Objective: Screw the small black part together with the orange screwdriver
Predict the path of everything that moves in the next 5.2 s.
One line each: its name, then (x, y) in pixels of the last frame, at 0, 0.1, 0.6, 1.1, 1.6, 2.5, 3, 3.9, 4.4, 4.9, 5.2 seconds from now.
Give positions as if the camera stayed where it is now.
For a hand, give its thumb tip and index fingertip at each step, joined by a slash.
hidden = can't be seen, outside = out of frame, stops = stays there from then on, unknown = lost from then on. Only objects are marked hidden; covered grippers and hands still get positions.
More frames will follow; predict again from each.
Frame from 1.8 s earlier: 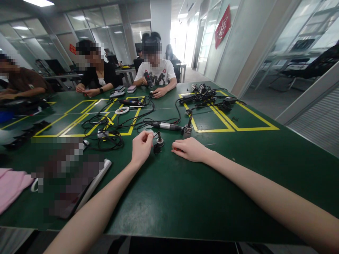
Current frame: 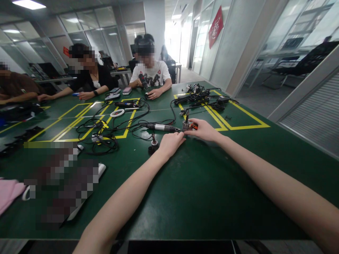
orange screwdriver: (194, 126) (197, 127) (188, 149) (186, 153) (166, 151) stops
metal shaft with round base: (154, 142) (154, 142) (154, 142) (154, 142) (154, 142) (154, 142) (154, 142) (158, 141) (219, 141) (267, 157) (267, 156)
left hand: (183, 139)/(181, 140) (182, 143)/(179, 143) (180, 153)/(175, 148) (169, 166)/(168, 168) (149, 154)/(152, 147) (151, 158)/(153, 158) (151, 154)/(153, 157) (153, 157)/(156, 158) (153, 156)/(155, 160) (152, 156)/(152, 160) (152, 156)/(153, 157)
right hand: (184, 132)/(185, 126) (187, 132)/(189, 127) (182, 150)/(176, 147) (179, 155)/(173, 151) (181, 149)/(174, 144) (164, 152)/(161, 148) (163, 151)/(161, 148) (153, 143)/(153, 143) (216, 141)/(218, 144) (274, 150)/(270, 137) (192, 152)/(182, 149)

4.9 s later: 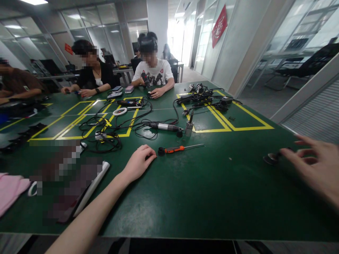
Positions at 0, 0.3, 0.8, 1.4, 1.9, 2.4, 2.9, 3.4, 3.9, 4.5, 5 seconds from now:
small black part: (161, 152) (161, 152) (161, 151) (163, 150) (162, 149) (162, 148) (164, 144) (241, 160) (288, 183) (279, 182) (279, 182)
left hand: (155, 155)/(155, 159) (155, 155)/(156, 156) (157, 155)/(160, 154) (157, 151)/(158, 153) (158, 150)/(159, 151) (158, 150)/(161, 149) (155, 148)/(158, 145) (158, 150)/(160, 151) (158, 150)/(160, 152) (151, 142)/(154, 142) (149, 143)/(152, 139)
right hand: (280, 152)/(276, 139) (196, 152)/(186, 149) (164, 155)/(159, 151) (162, 155)/(159, 150) (160, 154)/(157, 147) (161, 152)/(158, 146) (165, 147)/(161, 139) (238, 165)/(236, 159) (278, 187)/(280, 180) (216, 169)/(213, 169) (162, 150)/(162, 153)

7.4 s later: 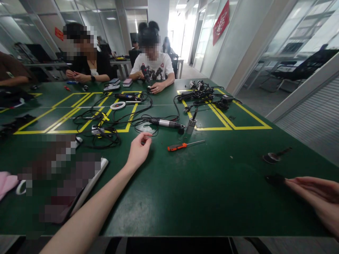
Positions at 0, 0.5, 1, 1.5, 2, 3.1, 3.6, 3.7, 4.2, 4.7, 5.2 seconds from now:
small black part: (275, 180) (271, 177) (267, 176) (263, 176) (261, 175) (258, 170) (257, 169) (257, 170) (261, 170) stops
right hand: (286, 182)/(295, 182) (278, 182)/(281, 180) unknown

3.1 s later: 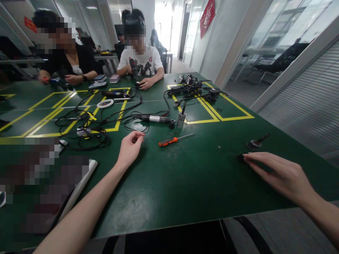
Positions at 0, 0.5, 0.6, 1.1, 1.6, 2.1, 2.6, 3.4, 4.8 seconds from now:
left hand: (143, 137)/(145, 137) (143, 137)/(145, 137) (143, 137)/(145, 137) (143, 137)/(146, 137) (143, 137)/(146, 137) (144, 137)/(146, 137) (144, 137)/(146, 138) (146, 139)/(149, 138) (150, 141)/(153, 139)
right hand: (250, 164)/(244, 159) (247, 159)/(241, 154) (247, 159)/(241, 155) (253, 161)/(246, 162) (248, 172)/(245, 170) (252, 170)/(244, 169) (258, 161)/(253, 158) (249, 158)/(244, 156) (250, 156)/(245, 151)

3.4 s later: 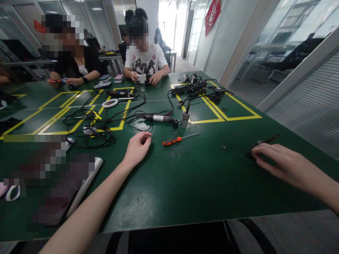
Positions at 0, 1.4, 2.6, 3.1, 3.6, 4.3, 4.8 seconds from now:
small black part: (252, 155) (251, 155) (253, 155) (259, 151) (257, 147) (253, 153) (251, 152)
right hand: (256, 159)/(251, 156) (257, 156)/(252, 152) (257, 157)/(252, 154) (256, 156)/(252, 150) (260, 154)/(258, 147) (255, 160)/(254, 157) (258, 156)/(254, 153)

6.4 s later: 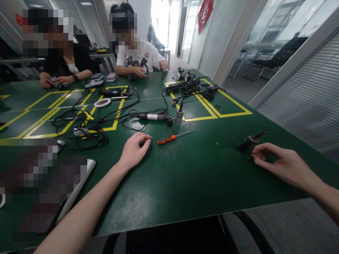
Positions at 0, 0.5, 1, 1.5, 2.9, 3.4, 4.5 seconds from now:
small black part: (243, 147) (241, 145) (273, 127) (256, 133) (237, 132) (181, 150) (171, 155)
metal shaft with round base: (253, 140) (253, 140) (253, 140) (251, 139) (233, 137) (179, 154) (170, 160)
left hand: (149, 140)/(152, 140) (149, 140)/(152, 140) (149, 140)/(152, 140) (149, 140)/(152, 140) (149, 140)/(152, 141) (156, 145)/(159, 142) (169, 167)/(171, 152)
right hand: (249, 155)/(252, 157) (239, 149)/(235, 144) (274, 127)/(266, 123) (259, 135)/(252, 129) (227, 139)/(222, 133) (179, 161)/(172, 154) (171, 163)/(171, 160)

